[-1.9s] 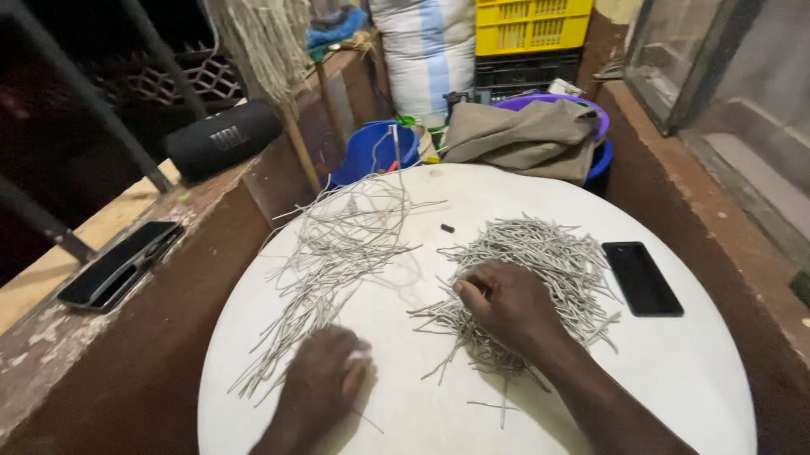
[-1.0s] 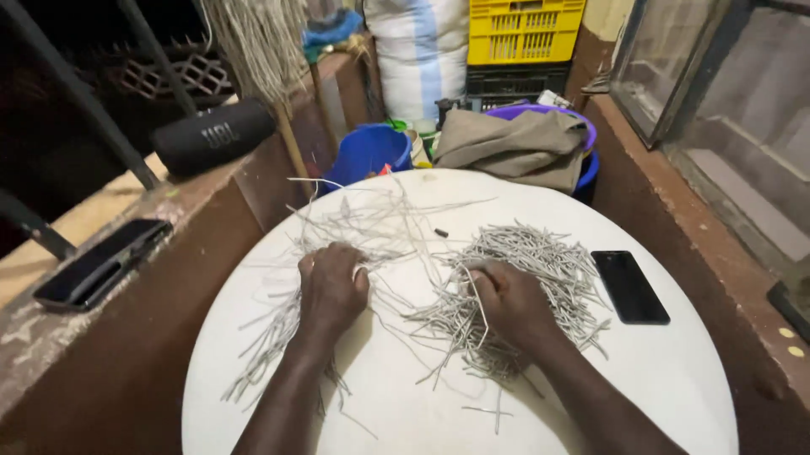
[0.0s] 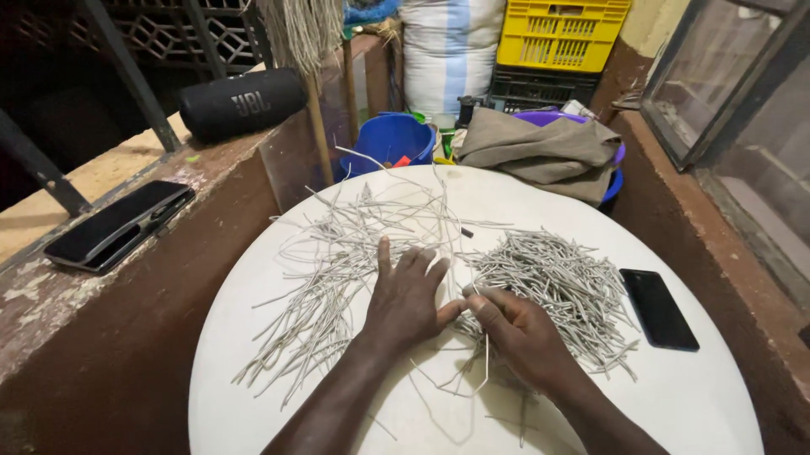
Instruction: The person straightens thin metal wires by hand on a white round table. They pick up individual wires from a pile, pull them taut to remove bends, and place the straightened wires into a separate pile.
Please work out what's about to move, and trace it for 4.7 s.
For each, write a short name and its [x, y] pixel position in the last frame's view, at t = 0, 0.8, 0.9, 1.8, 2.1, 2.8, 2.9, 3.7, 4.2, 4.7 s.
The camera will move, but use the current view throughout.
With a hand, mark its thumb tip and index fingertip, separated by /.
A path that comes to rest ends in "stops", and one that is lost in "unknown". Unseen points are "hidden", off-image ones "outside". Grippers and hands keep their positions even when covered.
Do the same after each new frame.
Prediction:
long bent metal wire: [456, 257] [448, 207] [450, 198] [489, 165] [483, 171] [497, 177] [512, 169] [548, 165] [505, 220] [624, 258]
tangle of long thin wires: [428, 246] [408, 230] [413, 229] [421, 228] [423, 225] [408, 234] [401, 232] [439, 233] stops
left hand: [466, 303]/[445, 260] [458, 305]/[442, 299] [452, 301]/[440, 295] [425, 260]/[420, 266] [428, 255]/[419, 254] [408, 245]/[402, 237] [399, 241]/[391, 236] [323, 247]/[335, 260] [366, 357]/[360, 314] [460, 365]/[436, 304]
right hand: [473, 300]/[456, 298] [453, 232]/[457, 238] [457, 229]/[461, 235] [535, 241]/[536, 234] [526, 251]/[530, 243] [563, 273]/[549, 271] [591, 270]/[580, 261] [613, 274]/[604, 266] [603, 307]/[577, 297] [665, 424]/[644, 401]

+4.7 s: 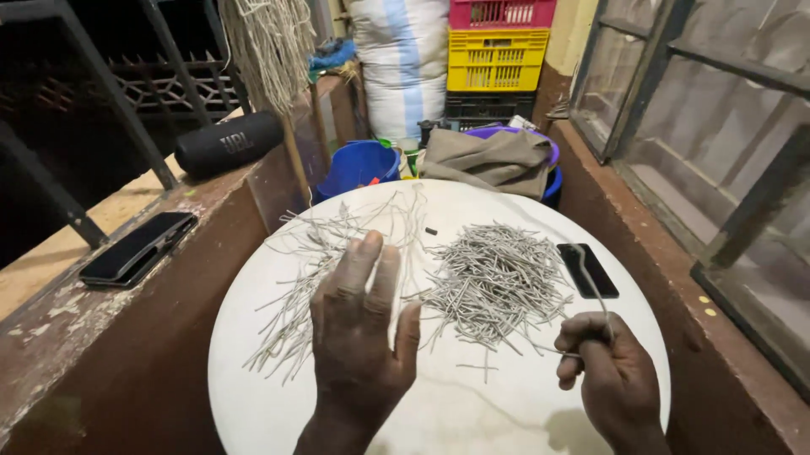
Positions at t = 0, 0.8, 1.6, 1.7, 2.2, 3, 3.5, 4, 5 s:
long bent metal wire: [542, 227] [477, 325] [464, 264] [463, 269] [466, 275] [473, 271] [494, 252] [519, 299] [556, 267]
left hand: [416, 301]/[391, 254] [395, 336]/[396, 344] [422, 269]/[420, 280] [422, 273]/[419, 247] [418, 290]/[423, 279] [398, 272]/[415, 254] [443, 292]/[442, 251] [443, 302]/[424, 300] [445, 299]/[426, 308]
right hand: [586, 347]/[570, 332] [567, 379]/[536, 373] [490, 263]/[502, 282] [489, 269]/[491, 286] [501, 279]/[499, 290] [514, 270]/[523, 275] [555, 250]/[540, 266] [623, 230]/[603, 257] [446, 285]/[452, 258]

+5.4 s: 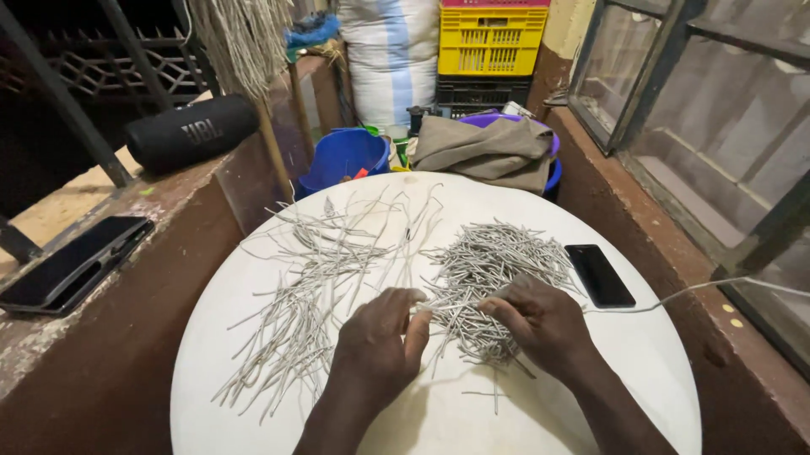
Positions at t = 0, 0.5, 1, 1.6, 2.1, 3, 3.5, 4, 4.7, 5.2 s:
long bent metal wire: [607, 310] [595, 328] [625, 298] [633, 297] [630, 303] [601, 329] [581, 302] [596, 291] [588, 264] [595, 298]
left hand: [425, 314]/[424, 302] [419, 301]/[440, 303] [444, 324]/[437, 326] [452, 326]/[444, 328] [440, 337]/[431, 335] [433, 327]/[450, 321] [411, 307]/[417, 311] [422, 307]/[416, 315] [442, 328]/[428, 329] [432, 303]/[430, 309]
right hand: [484, 305]/[489, 314] [480, 306]/[474, 330] [508, 303]/[503, 303] [520, 301]/[519, 300] [503, 307]/[508, 309] [475, 316]/[491, 325] [485, 307]/[517, 344] [486, 309]/[523, 335] [498, 323]/[525, 334] [486, 313]/[523, 337]

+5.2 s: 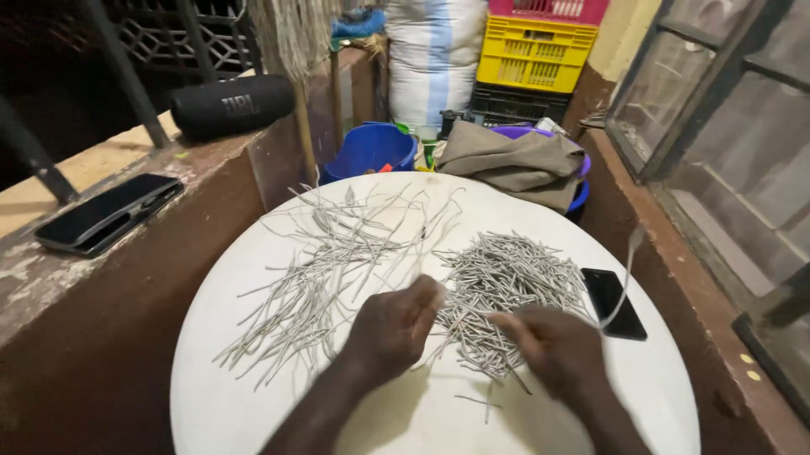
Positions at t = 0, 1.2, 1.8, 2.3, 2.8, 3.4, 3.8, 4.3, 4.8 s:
long bent metal wire: [607, 321] [609, 289] [621, 328] [628, 320] [664, 324] [633, 284] [579, 297] [483, 319] [536, 311]
left hand: [440, 300]/[438, 305] [421, 304]/[424, 287] [436, 335]/[433, 338] [450, 329]/[439, 336] [491, 300]/[482, 320] [490, 312]/[505, 299] [451, 292]/[460, 286] [400, 279]/[433, 284] [405, 332]/[429, 338]
right hand: [493, 319]/[527, 349] [496, 325]/[508, 310] [512, 330]/[520, 336] [525, 327]/[519, 310] [539, 322]/[536, 308] [528, 327]/[527, 326] [573, 323]/[555, 291] [478, 379]/[491, 383] [413, 404]/[462, 411]

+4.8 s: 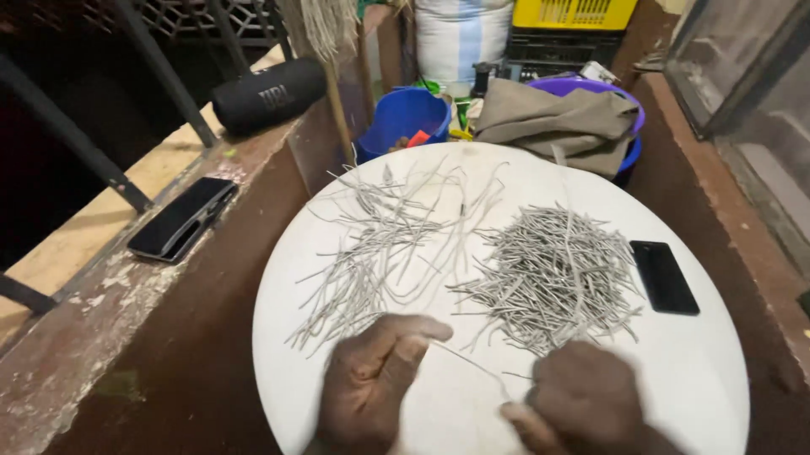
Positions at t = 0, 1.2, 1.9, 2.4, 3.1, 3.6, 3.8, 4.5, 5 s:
long bent metal wire: [578, 310] [571, 302] [592, 393] [600, 406] [631, 394] [635, 421] [554, 421] [626, 400] [603, 363]
left hand: [456, 340]/[477, 340] [413, 376]/[430, 375] [420, 351]/[444, 357] [419, 355]/[442, 359] [451, 400]/[461, 397] [481, 373]/[493, 381] [466, 409]/[467, 405] [536, 317]/[547, 298] [507, 419]/[512, 419]
right hand: [462, 388]/[508, 394] [524, 406]/[529, 391] [472, 413]/[453, 433] [474, 416]/[461, 443] [516, 430]/outside [524, 419]/outside [565, 409]/outside [587, 351]/[576, 357] [608, 348]/[594, 340]

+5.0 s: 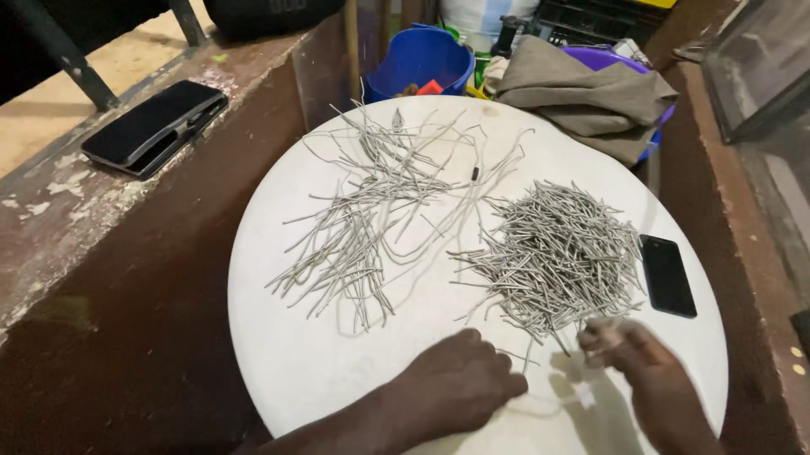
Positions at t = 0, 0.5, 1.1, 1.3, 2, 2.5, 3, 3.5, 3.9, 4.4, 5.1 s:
long bent metal wire: [601, 348] [664, 351] [627, 338] [634, 366] [544, 407] [528, 371] [479, 358] [483, 342] [496, 350] [509, 349] [537, 366]
left hand: [496, 391]/[501, 390] [525, 404]/[515, 419] [470, 397]/[457, 401] [465, 397]/[452, 393] [417, 357]/[436, 363] [421, 346]/[455, 350] [423, 354]/[432, 356] [368, 304]/[382, 313] [375, 350]/[384, 373] [375, 322]/[368, 317] [377, 370]/[353, 389]
right hand: [606, 333]/[590, 323] [807, 289]/[785, 336] [613, 351]/[644, 327] [541, 386]/[551, 371] [487, 394]/[504, 427] [507, 362]/[497, 384] [473, 354]/[470, 402] [511, 349]/[521, 364] [521, 365]/[530, 365] [530, 362]/[568, 394] [543, 371]/[618, 400]

